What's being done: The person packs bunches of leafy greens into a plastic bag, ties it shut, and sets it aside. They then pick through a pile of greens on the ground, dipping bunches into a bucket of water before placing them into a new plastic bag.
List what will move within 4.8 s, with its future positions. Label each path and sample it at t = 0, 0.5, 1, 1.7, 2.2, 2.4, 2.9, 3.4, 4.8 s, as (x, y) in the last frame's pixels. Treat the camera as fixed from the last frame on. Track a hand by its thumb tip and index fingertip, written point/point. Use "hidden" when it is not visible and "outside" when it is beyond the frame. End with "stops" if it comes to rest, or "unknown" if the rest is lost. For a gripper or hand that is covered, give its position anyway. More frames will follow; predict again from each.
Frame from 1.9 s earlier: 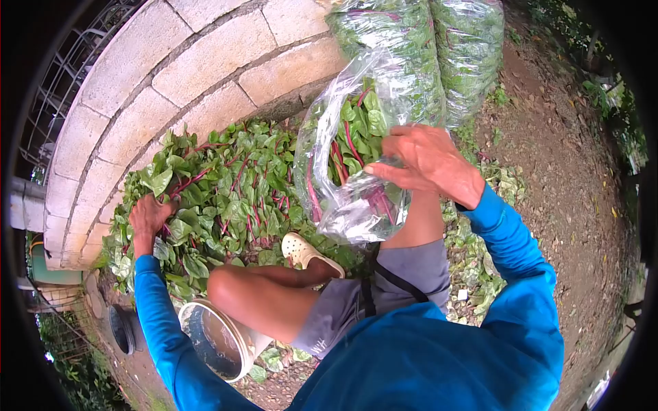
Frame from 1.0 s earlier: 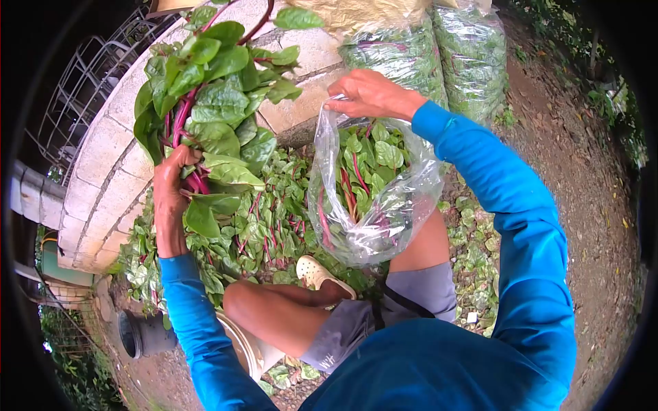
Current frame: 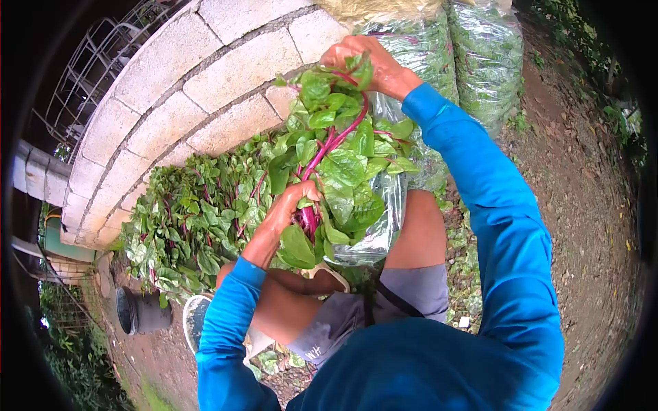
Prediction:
clear plastic bag of greens: (378, 206) (346, 197) (337, 186) (362, 176) (361, 180) (359, 186) (367, 190) (371, 184) (367, 207)
bunch of red-stemmed greens: (337, 159) (324, 180) (324, 174) (363, 187) (361, 191) (348, 187) (349, 197) (352, 196) (349, 208)
left hand: (313, 192)/(312, 200) (304, 221)/(305, 209) (300, 204)/(283, 219) (357, 157)/(346, 156) (369, 164)/(359, 155) (344, 151)/(332, 154) (344, 166)/(351, 150) (351, 160)/(346, 152) (246, 263)/(245, 268)
right hand: (331, 68)/(329, 57) (289, 94)/(319, 62) (283, 92)/(322, 65) (307, 74)/(352, 58) (315, 100)/(358, 69) (347, 107)/(370, 72) (391, 97)/(411, 109) (401, 64)/(436, 63) (305, 199)/(311, 187)

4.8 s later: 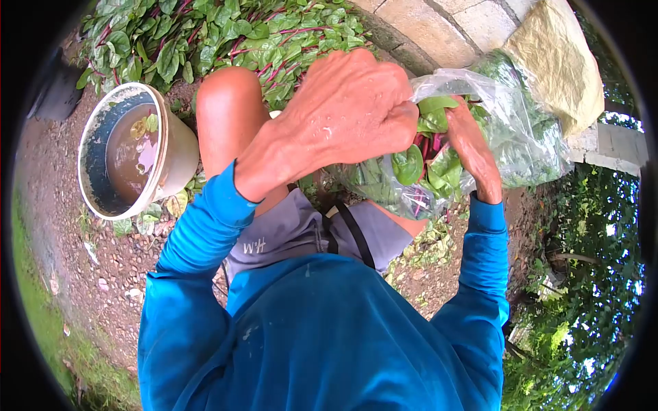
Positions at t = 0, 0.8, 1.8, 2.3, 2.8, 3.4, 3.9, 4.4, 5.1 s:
clear plastic bag of greens: (432, 154) (429, 149) (418, 139) (411, 118) (417, 111) stops
bunch of red-stemmed greens: (432, 144) (424, 154) (428, 139) (421, 119) stops
left hand: (387, 101)/(366, 102) (383, 126)/(381, 141) (470, 36)/(461, 53) (469, 19)/(434, 35) (265, 88)/(253, 78) (273, 82)/(267, 85) (287, 97)/(287, 88) (287, 79)/(282, 88) (289, 80)/(292, 82)
right hand: (442, 110)/(434, 101) (431, 125)/(426, 104) (427, 115)/(420, 97) (431, 114)/(431, 97) (322, 129)/(330, 124) (280, 77)/(276, 89) (292, 90)/(287, 83) (295, 94)/(292, 86) (303, 95)/(297, 105)

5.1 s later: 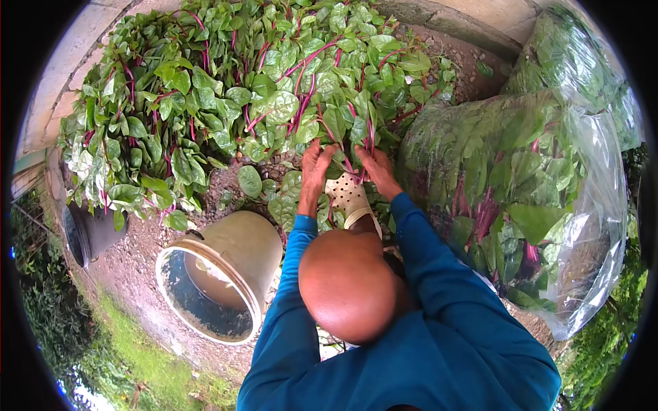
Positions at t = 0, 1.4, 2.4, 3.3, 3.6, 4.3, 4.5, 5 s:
bunch of red-stemmed greens: (358, 128) (383, 130) (371, 140) (375, 153) (379, 153) (371, 148) (377, 147) (380, 151)
left hand: (334, 143)/(338, 139) (315, 138)/(315, 140) (366, 166)/(366, 158) (273, 104)/(256, 99) (275, 118)/(254, 119) (279, 110)/(262, 111) (303, 124)/(262, 106) (293, 117)/(257, 101)
right hand: (358, 146)/(356, 153) (373, 155)/(375, 165) (366, 170)/(364, 164) (374, 180)/(370, 174) (380, 177)/(376, 173) (374, 170)/(371, 169) (377, 169)/(373, 167) (380, 181)/(375, 177)

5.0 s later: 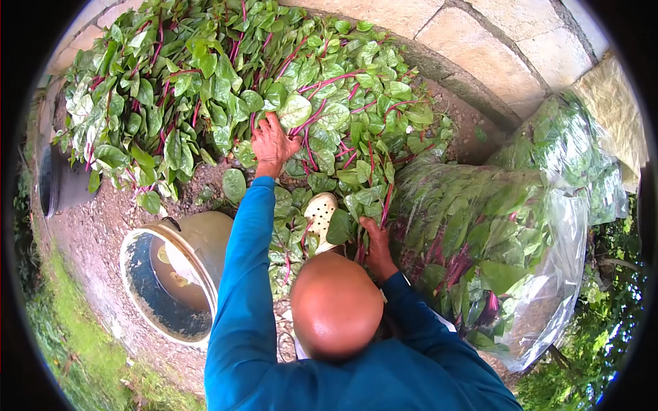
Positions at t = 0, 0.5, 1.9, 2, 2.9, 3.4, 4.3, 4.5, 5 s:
bunch of red-stemmed greens: (370, 190) (376, 192) (364, 185) (360, 178) (345, 172) (353, 175) (339, 167) (340, 167) (343, 160)
left hand: (296, 135)/(268, 109) (278, 119)/(267, 111) (281, 173)/(280, 174) (278, 171)/(281, 176) (307, 174)/(310, 164) (260, 151)/(259, 142) (323, 193)/(313, 175) (311, 175)/(307, 176) (328, 183)/(326, 184)
right hand: (363, 218)/(358, 213) (369, 218)/(363, 212) (359, 208)/(355, 204) (354, 201)/(350, 198) (337, 200)/(333, 193) (354, 201)/(349, 197) (332, 209)/(330, 202) (342, 198)/(333, 203) (338, 199)/(335, 188)

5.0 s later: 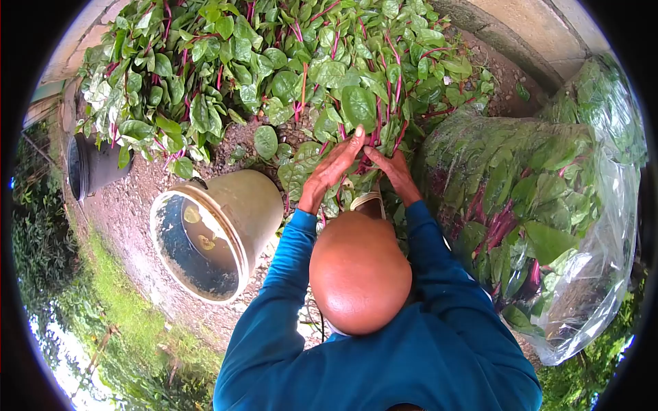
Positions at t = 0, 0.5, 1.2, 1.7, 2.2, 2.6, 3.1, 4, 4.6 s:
bunch of red-stemmed greens: (375, 108) (384, 110) (383, 119) (383, 116) (386, 129) (396, 136) (386, 126) (396, 133) (384, 110)
left hand: (359, 131)/(359, 134) (385, 139)/(381, 144) (362, 146)/(354, 146) (359, 159)/(359, 140) (342, 114)/(340, 110) (332, 81)/(319, 78) (363, 167)/(372, 146) (338, 116)/(334, 103) (383, 170)/(369, 157)
right hand: (370, 148)/(368, 137) (379, 149)/(372, 142) (391, 148)/(379, 148) (380, 153)/(372, 149) (392, 149)/(382, 151) (406, 153)/(398, 153) (392, 150)/(381, 149) (403, 155)/(390, 156) (369, 157)/(387, 163)

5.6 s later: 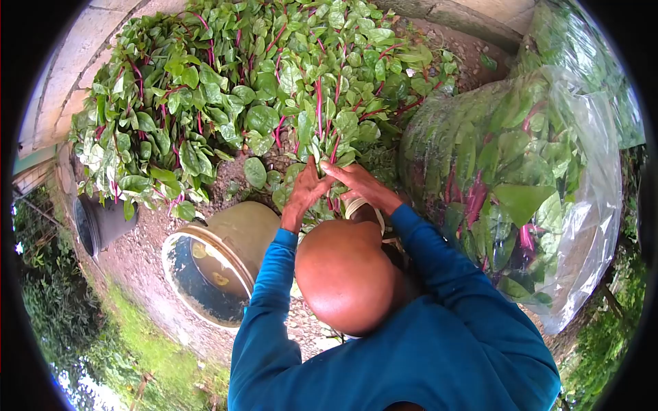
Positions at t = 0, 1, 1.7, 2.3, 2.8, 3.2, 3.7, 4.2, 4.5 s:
clear plastic bag of greens: (511, 190) (511, 190) (511, 190) (511, 190) (511, 190) (511, 190) (543, 179) (590, 278) (594, 300)
bunch of red-stemmed greens: (516, 203) (516, 203) (516, 203) (516, 203) (516, 203) (516, 203) (552, 178) (595, 279) (596, 298)
bunch of red-stemmed greens: (324, 123) (244, 176) (210, 307) (226, 286) (203, 305) (184, 321) (184, 317) (205, 313) (186, 316)
left hand: (337, 174)/(309, 155) (246, 220)/(246, 199) (210, 327)/(195, 322) (229, 254)/(227, 249) (184, 319)/(184, 315) (169, 343)/(163, 347) (167, 344)/(165, 344) (186, 334)/(179, 332) (167, 346)/(164, 342)
right hand: (325, 163)/(325, 170) (362, 187)/(360, 179) (369, 211)/(363, 206) (391, 251)/(386, 244) (487, 396)/(476, 388) (599, 218)/(624, 204) (623, 207)/(626, 186) unknown

